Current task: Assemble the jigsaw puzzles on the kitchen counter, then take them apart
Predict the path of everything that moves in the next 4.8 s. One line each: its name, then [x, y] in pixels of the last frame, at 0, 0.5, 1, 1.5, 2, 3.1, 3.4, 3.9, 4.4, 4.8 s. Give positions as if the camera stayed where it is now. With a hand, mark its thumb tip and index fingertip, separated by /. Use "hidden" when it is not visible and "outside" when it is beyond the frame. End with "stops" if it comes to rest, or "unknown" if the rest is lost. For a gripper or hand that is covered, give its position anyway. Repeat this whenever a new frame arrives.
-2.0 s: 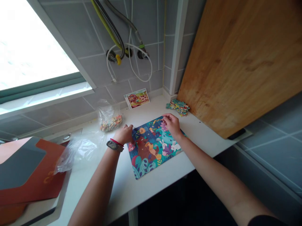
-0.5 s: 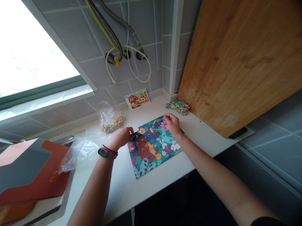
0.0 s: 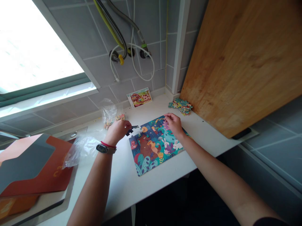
colorful animal jigsaw puzzle: [157, 145] [157, 145] [157, 145] [157, 145] [157, 145] [159, 143] [161, 143] [164, 147] [162, 147] [158, 144]
dark blue puzzle corner section: [133, 130] [136, 141] [136, 142] hidden hidden hidden hidden hidden hidden hidden
left hand: [129, 128]/[131, 129] [136, 137]/[136, 138] [137, 138]/[141, 131] [137, 143]/[141, 132] [138, 142]/[140, 133] [137, 142]/[140, 137] [138, 143]/[141, 140] [143, 152]/[145, 150] [139, 152]/[142, 147] [140, 151]/[131, 135]
right hand: [165, 117]/[164, 116] [164, 117]/[163, 117] [164, 118]/[163, 117] [164, 119]/[162, 118] [164, 119]/[162, 118] [174, 109]/[173, 108] [177, 110]/[175, 107] [187, 119]/[181, 121] [179, 126]/[182, 121] [179, 127]/[180, 119]

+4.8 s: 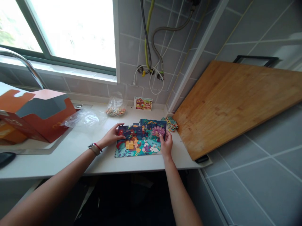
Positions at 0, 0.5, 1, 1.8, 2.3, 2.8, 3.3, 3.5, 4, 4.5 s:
handful of puzzle pieces: hidden hidden hidden [160, 120] [152, 123] [150, 125] [156, 122] [157, 122] [157, 123] [155, 124]
left hand: [126, 137]/[124, 125] [129, 131]/[126, 127] [131, 125]/[131, 121] [128, 122]/[126, 124] [127, 118]/[125, 119] [128, 120]/[127, 121] [128, 120]/[127, 121] [129, 120]/[127, 121] [129, 121]/[128, 122] [130, 122]/[129, 123]
right hand: [161, 134]/[165, 130] [163, 131]/[163, 132] [159, 122]/[160, 123] [162, 119]/[163, 121] [152, 123]/[155, 123] [149, 124]/[152, 125] [156, 120]/[158, 122] [157, 120]/[159, 121] [159, 122]/[160, 123] [154, 123]/[155, 125]

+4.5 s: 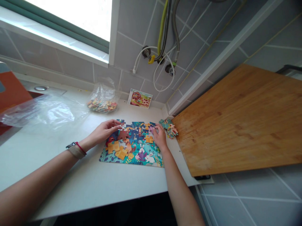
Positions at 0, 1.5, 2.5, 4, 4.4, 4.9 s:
handful of puzzle pieces: [153, 128] [124, 131] [122, 131] [138, 128] [134, 128] [137, 128]
left hand: [123, 127]/[121, 126] [119, 126]/[119, 122] [117, 121]/[114, 120] [118, 126]/[119, 119] [127, 131]/[124, 127] [125, 148]/[125, 138]
right hand: [153, 128]/[153, 130] [127, 130]/[128, 135] [126, 132]/[128, 130] [137, 127]/[138, 126] [131, 130]/[132, 128] [137, 128]/[137, 127]

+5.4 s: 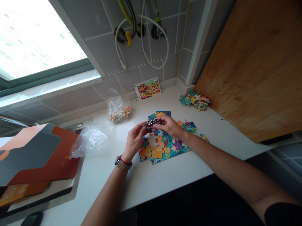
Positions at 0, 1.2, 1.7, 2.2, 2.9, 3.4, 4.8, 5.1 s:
handful of puzzle pieces: [152, 124] [154, 122] [150, 132] [149, 138] [150, 136] [149, 136] [155, 122] [153, 123]
left hand: [147, 127]/[148, 123] [145, 133]/[140, 135] [142, 129]/[143, 132] [142, 129]/[144, 132] [138, 123]/[135, 120] [145, 127]/[139, 125] [143, 153]/[141, 146] [146, 132]/[142, 131]
right hand: [153, 127]/[153, 123] [155, 122]/[155, 117] [154, 132]/[151, 128] [154, 137]/[147, 130] [155, 136]/[150, 130] [153, 138]/[149, 133] [156, 121]/[157, 115] [155, 123]/[154, 119]

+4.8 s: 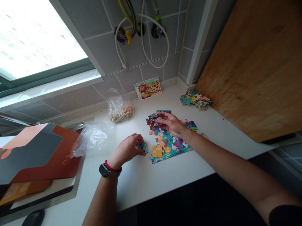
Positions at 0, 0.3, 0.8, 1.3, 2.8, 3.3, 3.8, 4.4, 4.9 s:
handful of puzzle pieces: [155, 121] [153, 122] [154, 122] [155, 121] [160, 118] [160, 119] [159, 121] [153, 129] [151, 134]
left hand: [143, 152]/[141, 145] [147, 132]/[142, 130] [152, 133]/[149, 126] [159, 156]/[156, 144] [161, 143]/[157, 126] [162, 148]/[162, 137] [153, 134]/[147, 131] [150, 130]/[143, 130] [141, 125]/[142, 126]
right hand: [156, 120]/[157, 114] [155, 122]/[154, 118] [155, 122]/[155, 119] [156, 120]/[157, 116] [161, 112]/[161, 113] [163, 110]/[163, 111] [159, 114]/[158, 112] [153, 122]/[148, 122] [149, 129]/[147, 125]

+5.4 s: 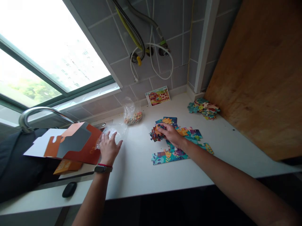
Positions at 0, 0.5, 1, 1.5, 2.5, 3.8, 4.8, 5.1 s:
clear plastic bag: [112, 132] [126, 136] [145, 128] [148, 136] [131, 138] stops
handful of puzzle pieces: [157, 133] [153, 140] [157, 138] [150, 137] [130, 138] stops
small stack of teal puzzle pieces: hidden hidden hidden hidden [168, 121] [165, 122] [171, 115] [171, 115]
left hand: [120, 140]/[118, 134] [114, 137]/[117, 137] [150, 138]/[153, 134] [140, 131]/[140, 138] [164, 153]/[166, 143] [164, 131]/[161, 123] [167, 123]/[164, 116] [168, 123]/[164, 119]
right hand: [155, 129]/[156, 126] [155, 135]/[151, 132] [156, 132]/[155, 133] [153, 137]/[150, 128] [173, 117]/[175, 112] [170, 118]/[171, 116] [169, 117]/[172, 118] [169, 116]/[173, 118]

